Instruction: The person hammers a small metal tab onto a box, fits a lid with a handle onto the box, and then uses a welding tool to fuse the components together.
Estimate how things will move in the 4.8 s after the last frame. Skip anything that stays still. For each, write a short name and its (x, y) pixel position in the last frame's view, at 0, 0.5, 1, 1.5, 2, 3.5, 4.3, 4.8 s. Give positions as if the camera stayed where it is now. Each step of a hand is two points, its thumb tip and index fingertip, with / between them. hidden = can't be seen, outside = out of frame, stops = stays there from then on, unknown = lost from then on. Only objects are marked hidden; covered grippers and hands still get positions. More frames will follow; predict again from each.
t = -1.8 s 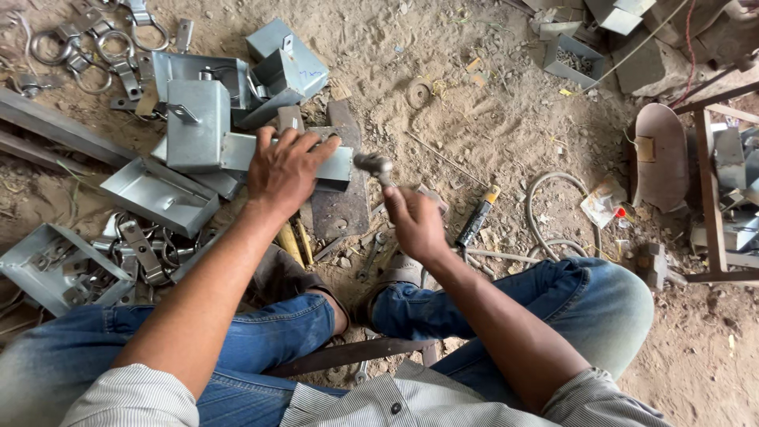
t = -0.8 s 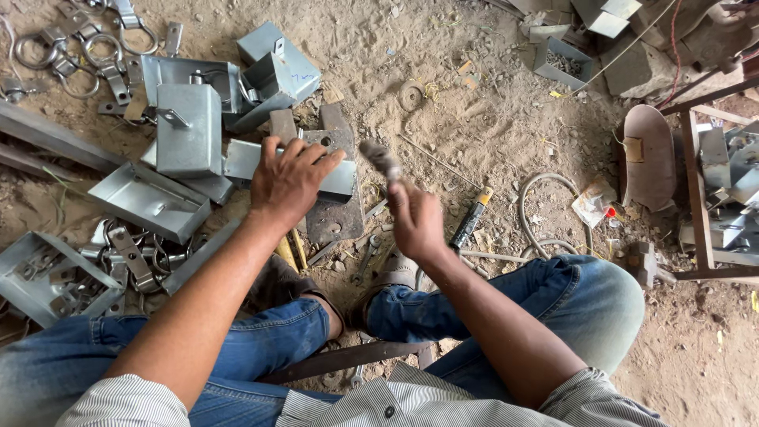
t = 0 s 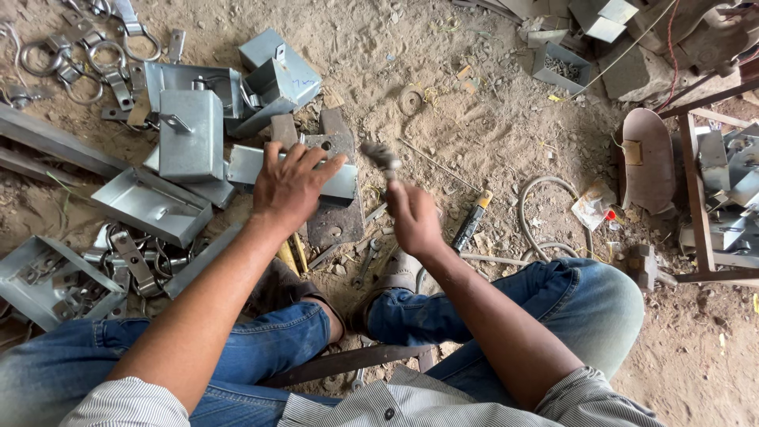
galvanized metal box with ring handle: (293, 174) (285, 178) (301, 224) (315, 230) (305, 217) (293, 211) stops
ball-peen hammer with steel handle: (391, 178) (398, 175) (395, 200) (391, 228) (386, 226) (378, 205) (389, 192) (384, 191)
left hand: (303, 171)/(340, 156) (305, 195)/(319, 146) (321, 192)/(335, 173) (345, 225)/(329, 209) (329, 203)/(317, 207) (318, 195)/(311, 192) stops
right hand: (392, 181)/(392, 212) (400, 176)/(398, 205) (364, 214)/(374, 186) (372, 206)/(370, 207) (382, 189)/(373, 212) (380, 204)/(383, 227) (391, 192)/(390, 218) (382, 193)/(382, 218)

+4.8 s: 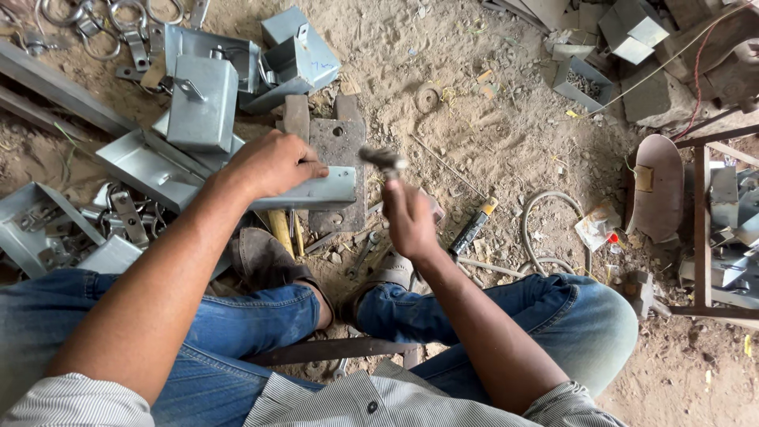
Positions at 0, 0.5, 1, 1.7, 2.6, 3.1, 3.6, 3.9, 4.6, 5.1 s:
galvanized metal box with ring handle: (296, 189) (299, 158) (323, 154) (318, 148) (282, 116) (284, 117) (280, 113) (283, 119) (291, 141) (287, 163)
ball-peen hammer with steel handle: (393, 181) (419, 183) (390, 187) (396, 183) (396, 252) (384, 241) (391, 250) (390, 234) (387, 231) (410, 178)
rusty steel anvil plate: (337, 164) (337, 164) (337, 164) (337, 164) (337, 164) (325, 163) (316, 157) (321, 154) (318, 138) (318, 138)
left hand: (326, 173)/(318, 172) (299, 122)/(302, 141) (303, 155)/(310, 165) (321, 169)/(318, 113) (285, 134)/(248, 75) (288, 134)/(256, 83) (282, 136)/(253, 85) (288, 143)/(263, 87) (295, 166)/(289, 106) (291, 193)/(311, 136)
right hand: (391, 183)/(387, 209) (419, 170)/(412, 199) (391, 186)/(392, 216) (399, 181)/(399, 209) (371, 238)/(380, 250) (356, 230)/(376, 251) (350, 244)/(378, 255) (359, 220)/(377, 238) (358, 217)/(379, 237) (407, 176)/(398, 192)

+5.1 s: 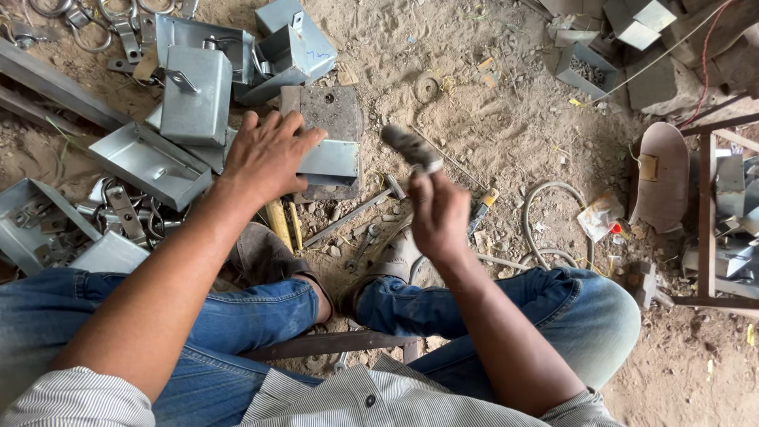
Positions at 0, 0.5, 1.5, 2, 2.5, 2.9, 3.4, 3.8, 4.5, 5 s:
galvanized metal box with ring handle: (294, 158) (294, 157) (295, 157) (295, 162) (295, 162) (299, 193) (313, 206) (332, 166) (293, 166) (294, 166)
ball-peen hammer with steel handle: (421, 173) (389, 187) (388, 172) (401, 161) (390, 169) (406, 186) (395, 199) (402, 208) (419, 186) (380, 177)
left hand: (298, 189)/(319, 130) (304, 191)/(314, 130) (302, 191)/(315, 133) (303, 192)/(316, 138) (302, 194)/(318, 137) (320, 182)/(314, 147) (338, 171)/(326, 147) (346, 195)/(336, 188) (324, 154)/(305, 149) (325, 154)/(309, 151)
right hand: (418, 172)/(408, 188) (394, 183)/(395, 203) (390, 167)/(389, 190) (401, 163)/(395, 184) (394, 163)/(389, 183) (373, 189)/(390, 175) (370, 185)/(372, 189) (396, 166)/(398, 189) (413, 187)/(395, 199) (388, 176)/(383, 202)

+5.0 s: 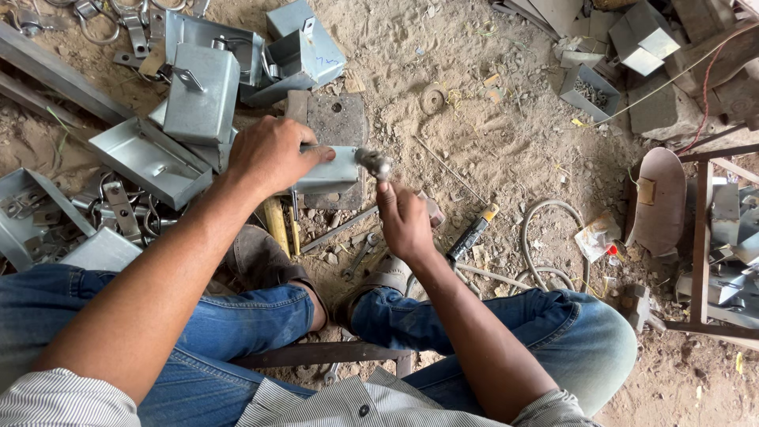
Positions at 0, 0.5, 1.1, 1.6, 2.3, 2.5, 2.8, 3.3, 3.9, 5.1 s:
galvanized metal box with ring handle: (299, 168) (299, 168) (317, 147) (351, 119) (339, 112) (340, 110) (337, 112) (331, 114) (332, 113) (357, 139)
ball-peen hammer with steel handle: (384, 184) (394, 170) (435, 181) (452, 166) (419, 166) (401, 164) (391, 164) (378, 169) (351, 181) (368, 240)
left hand: (331, 158)/(314, 154) (334, 162)/(314, 152) (337, 148)/(318, 138) (357, 160)/(349, 158) (355, 161)/(347, 159) (356, 163)/(343, 164) (356, 162)/(345, 163) (356, 161)/(346, 163) (353, 163)/(342, 165) outside/(505, 380)
right hand: (393, 184)/(386, 209) (398, 170)/(389, 199) (431, 160)/(420, 184) (449, 172)/(429, 199) (425, 171)/(412, 196) (410, 164)/(403, 195) (406, 163)/(397, 184) (395, 176)/(392, 198) (379, 183)/(385, 208) (358, 256)/(365, 237)

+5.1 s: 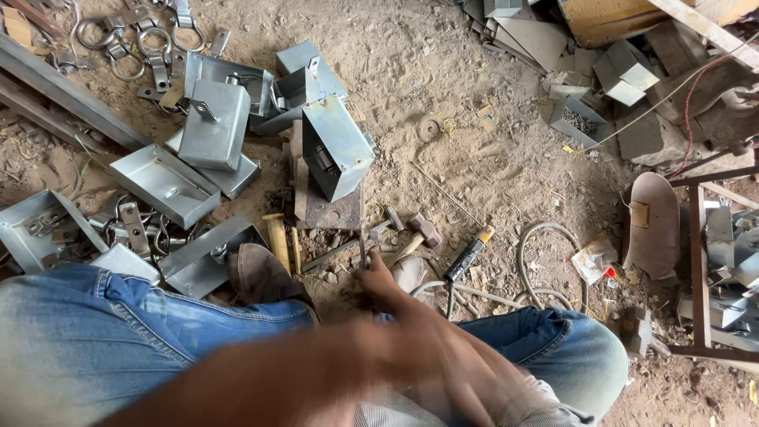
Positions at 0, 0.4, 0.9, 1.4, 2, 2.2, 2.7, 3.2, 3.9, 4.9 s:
galvanized metal box with ring handle: (336, 147) (336, 147) (336, 147) (314, 140) (353, 174) (360, 189) (359, 198) (352, 204) (307, 184) (285, 145)
ball-peen hammer with steel handle: (363, 255) (362, 255) (352, 261) (340, 268) stops
yellow and black welding electrode holder: (470, 254) (470, 254) (470, 254) (470, 254) (470, 254) (470, 254) (470, 254) (470, 254) (470, 254) (459, 235)
left hand: outside/(481, 370) outside/(460, 415) (361, 307)/(364, 284) (295, 187)/(294, 158) (349, 245)/(332, 212) (352, 270)/(331, 230) (363, 276)/(326, 240) (352, 285)/(322, 243) (279, 152)/(293, 184) (230, 113)/(259, 131)
right hand: (355, 272)/(362, 254) (349, 277)/(351, 260) (355, 280)/(359, 259) (301, 203)/(366, 133) (405, 170)/(397, 173) (408, 184)/(399, 182) (412, 185)/(396, 184) (411, 179)/(390, 188) (356, 206)/(351, 194) (466, 234)/(479, 232)

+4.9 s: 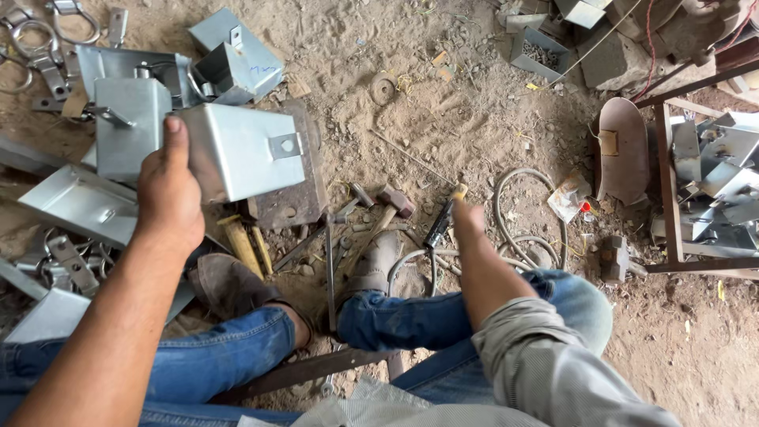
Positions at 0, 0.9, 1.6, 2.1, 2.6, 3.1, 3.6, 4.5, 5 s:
galvanized metal box with ring handle: (241, 152) (246, 143) (252, 137) stops
yellow and black welding electrode holder: (446, 216) (477, 167) (468, 238) (424, 325) (416, 324) (408, 325) (412, 321) (412, 331) (420, 338)
left hand: (168, 124)/(209, 137) (198, 114)/(223, 129) (213, 95)/(229, 115) (224, 97)/(234, 124) (226, 91)/(227, 132) (221, 93)/(228, 128) (228, 94)/(235, 131) (236, 92)/(236, 139) (222, 91)/(230, 129)
right hand: (452, 213)/(465, 208) (486, 157)/(477, 165) (449, 237)/(455, 214) (393, 328)/(415, 299) (387, 333)/(406, 284) (384, 335)/(405, 276) (386, 328)/(409, 278) (385, 341)/(418, 267) (389, 340)/(415, 285)

